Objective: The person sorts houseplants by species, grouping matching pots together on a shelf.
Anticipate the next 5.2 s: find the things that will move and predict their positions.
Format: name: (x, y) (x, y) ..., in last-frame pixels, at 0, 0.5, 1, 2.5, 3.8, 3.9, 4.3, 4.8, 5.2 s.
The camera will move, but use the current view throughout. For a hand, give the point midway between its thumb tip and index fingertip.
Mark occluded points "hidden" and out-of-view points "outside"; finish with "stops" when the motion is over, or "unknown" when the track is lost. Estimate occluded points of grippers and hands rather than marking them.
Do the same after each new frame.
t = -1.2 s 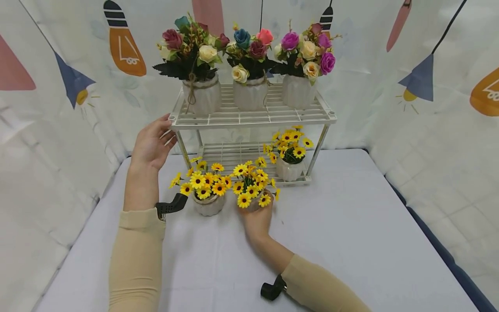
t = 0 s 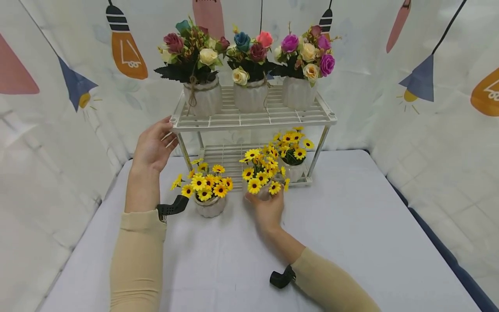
white pot of yellow sunflowers: (264, 178) (262, 166) (260, 162) stops
white pot of yellow sunflowers: (207, 192) (207, 192) (207, 192) (207, 192) (208, 191) (210, 192) (217, 191) (222, 175) (221, 167)
right hand: (250, 186) (254, 173) (250, 168) (212, 203) (202, 200) (203, 200) (210, 201) (216, 184) (214, 176)

